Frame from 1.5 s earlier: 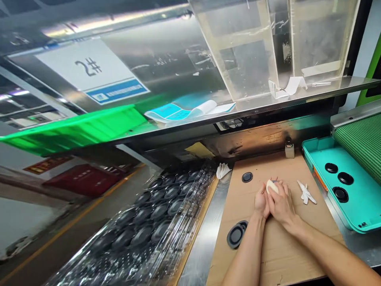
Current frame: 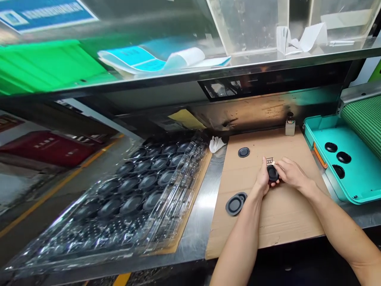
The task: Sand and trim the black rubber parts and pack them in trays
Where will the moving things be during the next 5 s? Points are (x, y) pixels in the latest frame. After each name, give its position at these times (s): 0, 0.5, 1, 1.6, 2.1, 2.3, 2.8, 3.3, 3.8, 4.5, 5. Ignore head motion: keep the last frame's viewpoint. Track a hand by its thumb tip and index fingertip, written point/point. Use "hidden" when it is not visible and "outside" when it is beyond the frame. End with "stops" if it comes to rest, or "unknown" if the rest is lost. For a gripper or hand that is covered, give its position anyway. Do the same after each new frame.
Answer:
black rubber disc: (272, 172) (276, 176) (278, 179) (267, 169) (269, 169) (274, 172) (271, 170) (276, 172) (277, 179) (278, 180) (267, 169)
small white trimming knife: (277, 165) (277, 169) (280, 171) (288, 160) (280, 168) (277, 170) (280, 161) (279, 168) (280, 172) (280, 172) (291, 164)
left hand: (265, 156)/(278, 171) (271, 159)/(281, 174) (273, 160)/(280, 177) (261, 161)/(275, 164) (264, 161)/(274, 162) (266, 159)/(274, 164) (268, 162)/(277, 164) (270, 161)/(280, 167) (273, 159)/(280, 176) (273, 161)/(282, 174) (261, 161)/(275, 164)
right hand: (277, 166)/(275, 168) (278, 169)/(277, 173) (280, 170)/(279, 175) (283, 157)/(280, 161) (277, 165)/(276, 165) (275, 168)/(273, 170) (278, 163)/(276, 156) (277, 167)/(275, 167) (279, 170)/(279, 172) (278, 170)/(277, 172) (288, 160)/(292, 163)

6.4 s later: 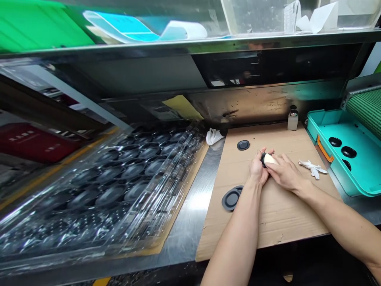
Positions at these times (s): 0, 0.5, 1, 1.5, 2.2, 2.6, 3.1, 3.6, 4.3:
black rubber disc: (266, 160) (280, 158) (281, 159) (268, 161) (244, 144) (245, 144) stops
black rubber disc: hidden hidden hidden hidden hidden outside outside (301, 142) (272, 156)
cream half-round sanding sponge: (270, 160) (273, 158) (276, 157) (278, 156) (284, 154) (292, 155) hidden hidden (268, 148)
left hand: (259, 151)/(264, 148) (296, 162)/(268, 137) (299, 165)/(272, 136) (263, 153)/(263, 152) (247, 152)/(242, 133) (265, 134)/(263, 119) outside (316, 130)/(300, 137) (269, 151)/(275, 148)
right hand: (272, 166)/(268, 162) (281, 162)/(280, 158) (283, 161)/(281, 158) (278, 163)/(277, 158) (278, 163)/(277, 160) (275, 166)/(276, 164) unknown

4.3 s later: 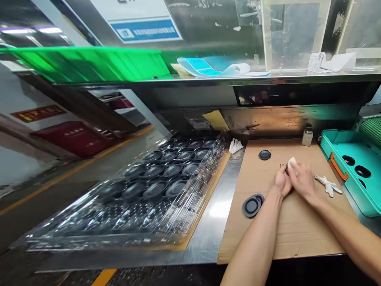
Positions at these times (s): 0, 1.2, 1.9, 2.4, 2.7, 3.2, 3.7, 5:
black rubber disc: (288, 169) (285, 170) (287, 172) (279, 170) (282, 169) (287, 174) (293, 179) (297, 182)
cream half-round sanding sponge: (292, 162) (297, 173) (297, 179) (303, 171) stops
small white trimming knife: (330, 185) (330, 185) (330, 185) (330, 185) (318, 177) (299, 172) (299, 175) (302, 174)
small white rag: (329, 188) (329, 188) (329, 188) (329, 188) (330, 192) hidden hidden (311, 189)
left hand: (286, 164)/(292, 162) (280, 163)/(288, 162) (283, 165)/(292, 165) (275, 164)/(281, 162) (276, 163)/(283, 161) (280, 165)/(297, 170) (288, 165)/(302, 176) (292, 165)/(301, 183)
right hand: (290, 171)/(287, 166) (293, 172)/(290, 168) (293, 175)/(288, 174) (297, 169)/(294, 167) (315, 176)/(316, 175) (300, 168)/(297, 171) (297, 173)/(298, 179) (299, 174)/(298, 177)

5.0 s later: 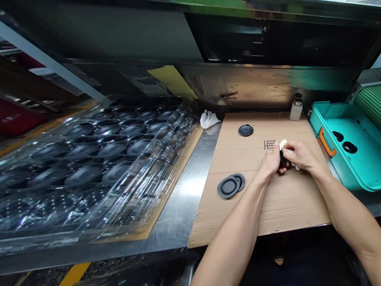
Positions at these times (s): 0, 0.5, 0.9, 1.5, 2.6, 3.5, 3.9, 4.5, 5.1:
black rubber disc: (282, 160) (282, 160) (281, 161) (277, 156) (281, 161) (281, 161) (282, 163) (269, 152) (273, 150)
small white trimming knife: (288, 151) (288, 153) (289, 152) (293, 144) (290, 152) (290, 152) (290, 155) (295, 143) hidden
small white rag: (296, 167) (300, 168) (300, 166) (301, 159) hidden hidden hidden hidden (287, 145)
left hand: (277, 141)/(287, 161) (276, 141)/(287, 160) (277, 142)/(287, 160) (270, 144)/(286, 156) (277, 142)/(286, 162) (278, 143)/(287, 161) (280, 144)/(287, 163) (263, 141)/(280, 148) (266, 142)/(280, 141)
right hand: (286, 151)/(284, 155) (285, 153)/(284, 157) (285, 152)/(284, 155) (288, 141)/(286, 143) (286, 153)/(286, 159) (288, 154)/(288, 158) (289, 156)/(287, 161) (290, 142)/(288, 144) (278, 151)/(272, 150)

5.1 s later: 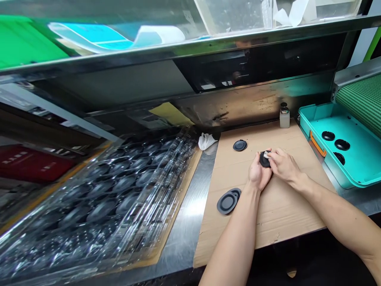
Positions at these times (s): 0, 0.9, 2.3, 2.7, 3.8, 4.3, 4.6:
black rubber disc: (265, 160) (264, 158) (258, 158) (251, 157) (266, 158) (278, 160) (276, 159)
cream half-round sanding sponge: (275, 156) (275, 156) (275, 156) (274, 157) (283, 147) stops
small white trimming knife: hidden hidden (279, 174) (282, 175) (292, 179) stops
small white rag: (267, 155) (272, 152) (291, 179) (299, 188) stops
left hand: (257, 153)/(269, 150) (256, 152)/(266, 148) (249, 153)/(259, 149) (242, 154)/(252, 149) (257, 151)/(265, 147) (285, 163)/(266, 144) (286, 164)/(265, 143)
right hand: (269, 160)/(264, 159) (273, 156)/(269, 157) (274, 166)/(281, 173) (267, 161)/(274, 156) (282, 152)/(282, 152) (284, 153)/(281, 148) (284, 153)/(281, 148)

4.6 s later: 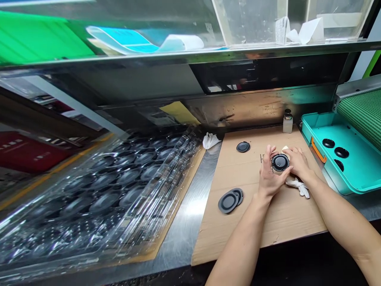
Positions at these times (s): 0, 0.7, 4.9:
black rubber disc: (280, 162) (266, 167) hidden
cream half-round sanding sponge: (286, 149) (286, 152) (277, 151)
left hand: (289, 167)/(270, 146) (266, 158)/(265, 157) unknown
right hand: (286, 157)/(283, 153) (284, 156)/(283, 153) (268, 162)/(269, 162)

